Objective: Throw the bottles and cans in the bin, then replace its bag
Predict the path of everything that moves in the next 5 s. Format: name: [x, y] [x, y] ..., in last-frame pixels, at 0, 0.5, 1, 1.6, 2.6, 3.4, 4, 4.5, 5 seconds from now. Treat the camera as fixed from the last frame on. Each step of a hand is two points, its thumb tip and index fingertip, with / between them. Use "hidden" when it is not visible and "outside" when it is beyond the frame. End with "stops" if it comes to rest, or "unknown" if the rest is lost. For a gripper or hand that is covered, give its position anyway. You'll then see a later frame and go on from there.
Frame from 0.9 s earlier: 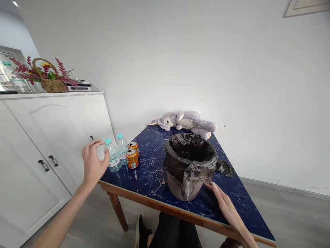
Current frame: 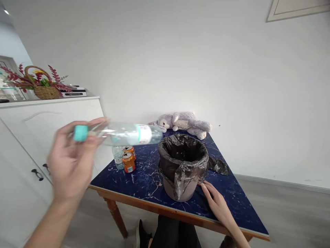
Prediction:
clear bottle with teal cap: [123, 134] [173, 153] hidden hidden hidden hidden hidden hidden hidden
clear bottle with teal cap: [118, 156] [118, 156] [118, 156] [111, 142] hidden hidden hidden hidden hidden
orange soda can: [128, 163] [128, 163] [128, 163] [128, 163] [128, 163] [152, 130] [172, 155] stops
orange soda can: [129, 151] [129, 151] [129, 151] [129, 151] [129, 151] [129, 151] [129, 151] [133, 150] [180, 149]
left hand: [102, 135]/[94, 122] [177, 151]/[178, 148] [139, 131]/[139, 129] [109, 133]/[106, 129] [138, 133]/[138, 131] [154, 140]/[147, 122] [137, 141]/[134, 136] [137, 146]/[130, 140] [172, 143]/[168, 127]

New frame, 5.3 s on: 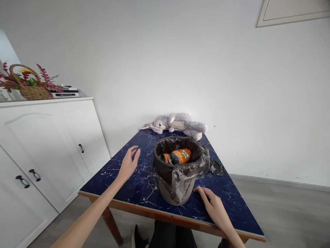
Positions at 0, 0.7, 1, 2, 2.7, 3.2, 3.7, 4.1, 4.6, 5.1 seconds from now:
black bin bag: [180, 167] [180, 167] [180, 167] [179, 166] [179, 165] [178, 170] [177, 168] [179, 164] [177, 161] [175, 158]
right hand: [199, 189]/[194, 190] [199, 190]/[195, 190] [199, 190]/[195, 190] [203, 176]/[196, 179] [209, 133]/[213, 127] [252, 172]/[252, 168] [199, 150]/[212, 151] [234, 156]/[234, 162] unknown

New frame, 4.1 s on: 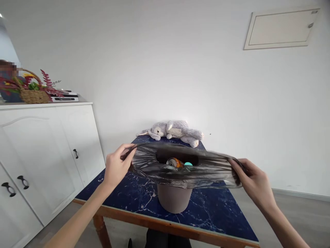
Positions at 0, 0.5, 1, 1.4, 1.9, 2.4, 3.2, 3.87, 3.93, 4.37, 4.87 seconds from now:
black bin bag: [181, 167] [180, 165] [179, 163] [177, 158] [177, 157] [178, 156] [184, 153] [179, 154] [178, 156] [171, 165] [175, 169]
left hand: [136, 151]/[137, 150] [136, 188]/[134, 175] [152, 147]/[157, 145] [145, 136]/[145, 138] [161, 137]/[159, 133] [180, 138]/[178, 140] [192, 140]/[187, 147] [162, 126]/[161, 136] [161, 126]/[159, 137] [171, 149]/[168, 156] [182, 155]/[176, 136]

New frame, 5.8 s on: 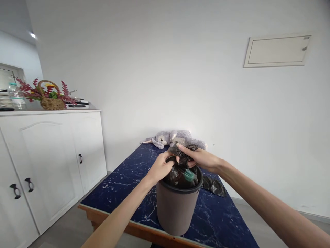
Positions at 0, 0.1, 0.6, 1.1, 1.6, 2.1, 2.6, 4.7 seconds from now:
mauve plastic bin: [177, 201] [177, 201] [177, 201] [177, 201] [177, 201] [177, 201] [177, 201] [172, 189]
left hand: [175, 161]/[179, 163] [176, 162]/[181, 160] [185, 165]/[185, 158] [179, 153]/[179, 150] [179, 146]/[182, 152] [183, 151]/[177, 157] [171, 157]/[168, 161] [179, 190]/[179, 181]
right hand: [175, 145]/[180, 161] [176, 146]/[181, 162] [185, 154]/[190, 163] [191, 154]/[187, 154] [192, 153]/[186, 150] [189, 160]/[189, 161] [204, 171]/[201, 175] unknown

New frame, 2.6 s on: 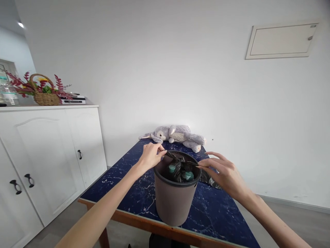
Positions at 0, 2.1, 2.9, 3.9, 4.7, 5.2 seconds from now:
mauve plastic bin: [175, 191] [169, 184] [155, 171] [156, 168] stops
black bin bag: [180, 169] hidden [215, 190] [207, 183] stops
black bin bag: [209, 180] [209, 180] hidden hidden [209, 170] [204, 153]
left hand: [169, 152]/[166, 156] [176, 185]/[177, 176] [153, 172]/[146, 160] [133, 182]/[132, 179] [134, 183]/[136, 183] [135, 183]/[136, 183]

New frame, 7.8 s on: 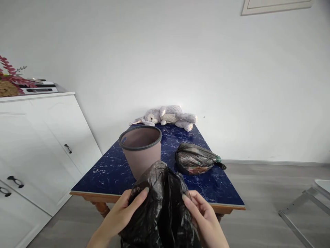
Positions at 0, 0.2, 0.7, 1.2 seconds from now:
black bin bag: [162, 207] [163, 205] [168, 204] [175, 203]
left hand: [143, 189]/[144, 196] [137, 182]/[138, 179] [155, 219]/[180, 212] [162, 225]/[165, 219]
right hand: [185, 198]/[184, 203] [197, 194]/[195, 201] [193, 202]/[191, 209] [215, 183]/[214, 188]

